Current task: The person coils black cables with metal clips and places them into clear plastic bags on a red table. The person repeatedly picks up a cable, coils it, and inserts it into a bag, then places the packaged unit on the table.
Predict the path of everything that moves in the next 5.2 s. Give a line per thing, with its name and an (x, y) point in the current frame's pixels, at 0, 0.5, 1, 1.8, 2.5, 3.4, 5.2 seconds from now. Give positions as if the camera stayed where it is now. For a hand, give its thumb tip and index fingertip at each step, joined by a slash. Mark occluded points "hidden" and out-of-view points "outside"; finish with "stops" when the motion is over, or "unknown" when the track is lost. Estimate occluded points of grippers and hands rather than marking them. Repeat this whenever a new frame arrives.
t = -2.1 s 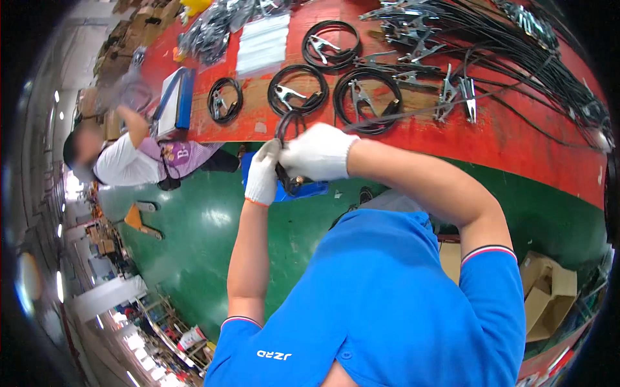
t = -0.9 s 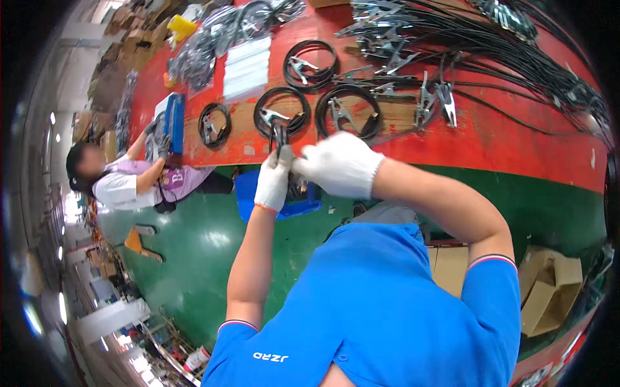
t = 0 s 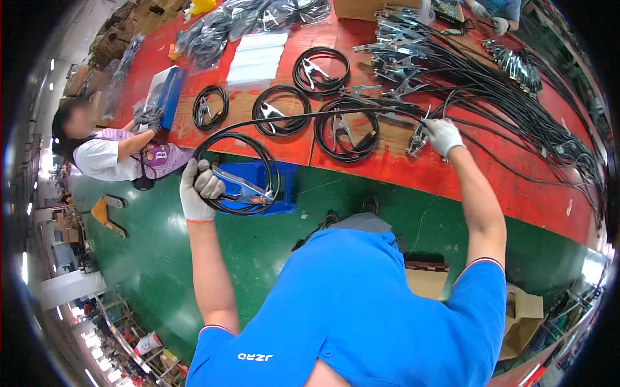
coiled black cable with metal clamp: (237, 172) (242, 171) (273, 181) (300, 188) (253, 146) (259, 145) (241, 134)
left hand: (189, 161)/(199, 172) (220, 151)/(228, 162) (277, 166)/(286, 178) (326, 216)/(321, 215) (248, 165)/(244, 164) (243, 145)/(238, 137) (227, 127)/(215, 121)
right hand: (428, 131)/(425, 123) (359, 204)/(361, 200) (291, 201)/(295, 191) (316, 162)/(315, 168) (261, 133)/(265, 137) (269, 140)/(283, 145) (246, 131)/(256, 141)

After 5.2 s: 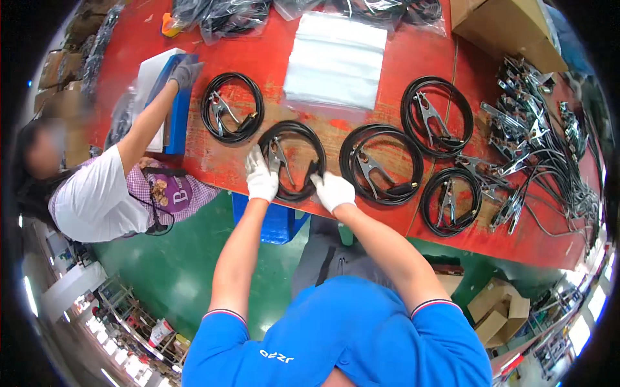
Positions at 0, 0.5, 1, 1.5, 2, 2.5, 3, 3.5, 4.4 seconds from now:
coiled black cable with metal clamp: (291, 161) (299, 172) stops
clear plastic bag: hidden hidden (339, 75) (338, 77) (334, 76) (334, 77) (326, 109) (315, 122) (311, 116)
left hand: (276, 160)/(254, 146) (308, 103)/(308, 92) (314, 82)/(312, 81) (311, 95)/(311, 95) (308, 88)/(308, 90) (297, 91)/(296, 84) (281, 130)/(278, 129) (278, 140)/(278, 142) (269, 138)/(276, 148)
right hand: (313, 176)/(324, 185) (328, 169)/(335, 179) (342, 125)/(339, 127) (332, 103)/(333, 107) (321, 112)/(334, 101) (349, 97)/(346, 90) (338, 148)/(343, 156) (325, 151)/(327, 160) (342, 144)/(337, 161)

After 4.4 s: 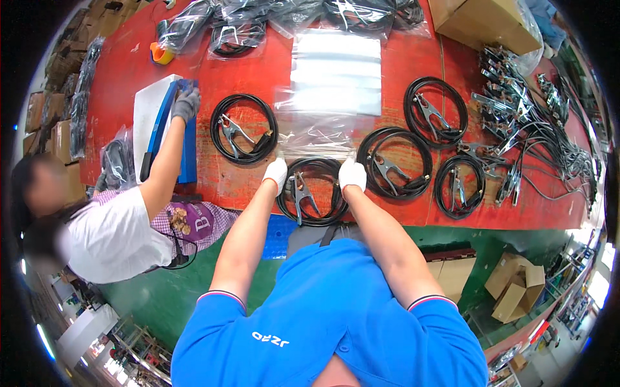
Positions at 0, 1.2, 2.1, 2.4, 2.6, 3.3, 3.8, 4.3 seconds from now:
coiled black cable with metal clamp: (312, 191) (312, 188) (304, 184) (300, 182) (285, 166) (243, 52) stops
coiled black cable with metal clamp: (244, 129) (244, 129) (244, 129) (244, 129) (244, 129) (245, 129) (248, 134) (259, 161)
clear plastic bag: (315, 131) (317, 138) (306, 171) (301, 175) (286, 165) (243, 58) stops
left hand: (278, 157)/(285, 166) (277, 167)/(281, 177) (271, 211)/(269, 214) (265, 214)/(270, 223) (231, 182)/(240, 193) (264, 139)/(253, 134) (278, 163)/(264, 144) (285, 195)/(274, 174)
right hand: (352, 152)/(348, 169) (345, 167)/(349, 171) (340, 213)/(345, 214) (338, 192)/(343, 199) (328, 146)/(327, 162) (325, 125)/(332, 117) (346, 124)/(363, 120) (369, 65)/(367, 71)

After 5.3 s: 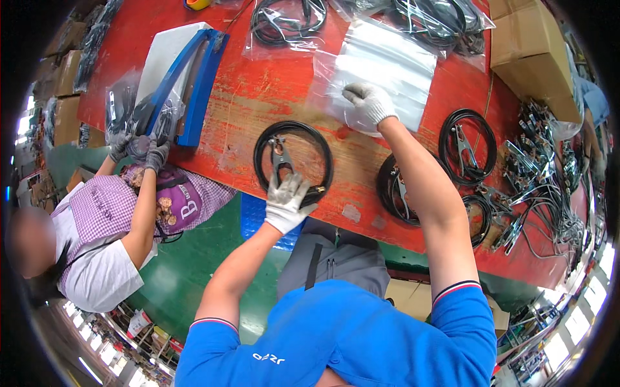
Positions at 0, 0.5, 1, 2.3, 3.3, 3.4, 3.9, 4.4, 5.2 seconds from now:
coiled black cable with metal clamp: (293, 164) (319, 175) (317, 183) stops
clear plastic bag: (349, 92) (335, 102) (332, 96) (330, 125) (332, 127) (329, 127) (323, 128) (323, 129) (322, 136)
left hand: (313, 207)/(307, 182) (320, 175)/(316, 157) (345, 140)/(329, 124) (298, 145)/(295, 148) (288, 150)/(298, 152) (286, 150)/(295, 148) (280, 142)/(287, 154) (280, 144)/(285, 146) (278, 156)/(281, 154)
right hand: (345, 94)/(344, 90) (356, 123)/(358, 114) (354, 124)/(358, 123) (352, 163)/(357, 168) (362, 157)/(360, 160) (361, 160)/(360, 158) (353, 157)/(347, 164) (357, 161)/(357, 161) (357, 167)/(360, 166)

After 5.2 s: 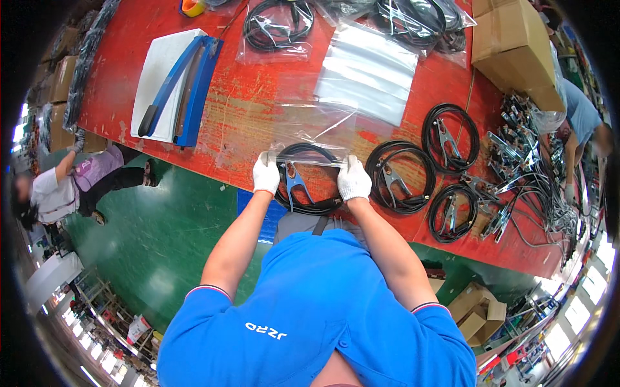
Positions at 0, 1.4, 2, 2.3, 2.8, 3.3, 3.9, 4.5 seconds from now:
coiled black cable with metal clamp: (309, 179) (308, 177) (311, 181) (296, 114) (302, 25) stops
coiled black cable with metal clamp: (399, 177) (399, 177) (399, 177) (399, 177) (399, 177) (408, 181) (387, 178) (364, 183)
clear plastic bag: (312, 134) (309, 162) (311, 176) (296, 115) (302, 27) stops
left hand: (271, 152)/(274, 151) (280, 208)/(277, 210) (276, 208)/(276, 216) (229, 97)/(235, 112) (250, 47)/(258, 54) (374, 161)/(361, 145) (356, 155)/(346, 145) (349, 121)/(348, 113)
right hand: (345, 161)/(348, 161) (346, 186)/(348, 189) (352, 202)/(349, 211) (353, 81)/(341, 98) (313, 70)/(318, 84) (399, 238)/(395, 240) (397, 194)/(412, 188) (394, 198)/(393, 200)

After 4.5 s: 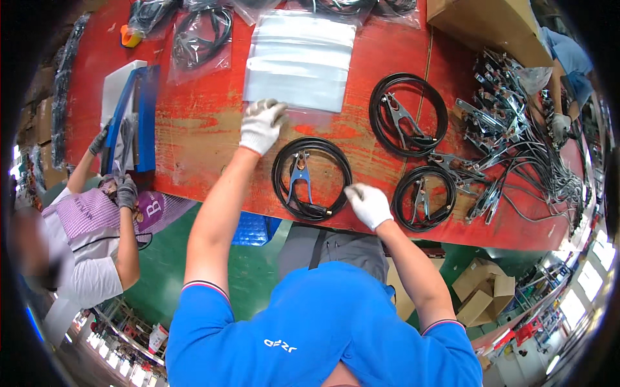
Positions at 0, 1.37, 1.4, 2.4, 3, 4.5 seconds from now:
clear plastic bag: (298, 70) (300, 71) (299, 70) (302, 70) (323, 116) (312, 137)
left hand: (285, 116)/(284, 107) (298, 84)/(295, 83) (300, 84)/(297, 83) (308, 91)/(303, 82) (288, 139)/(285, 141) (273, 159)/(281, 161)
right hand: (348, 191)/(350, 191) (322, 108)/(318, 115) (319, 102)/(315, 109) (333, 85)/(332, 80) (351, 148)/(355, 148) (348, 161)/(348, 157)

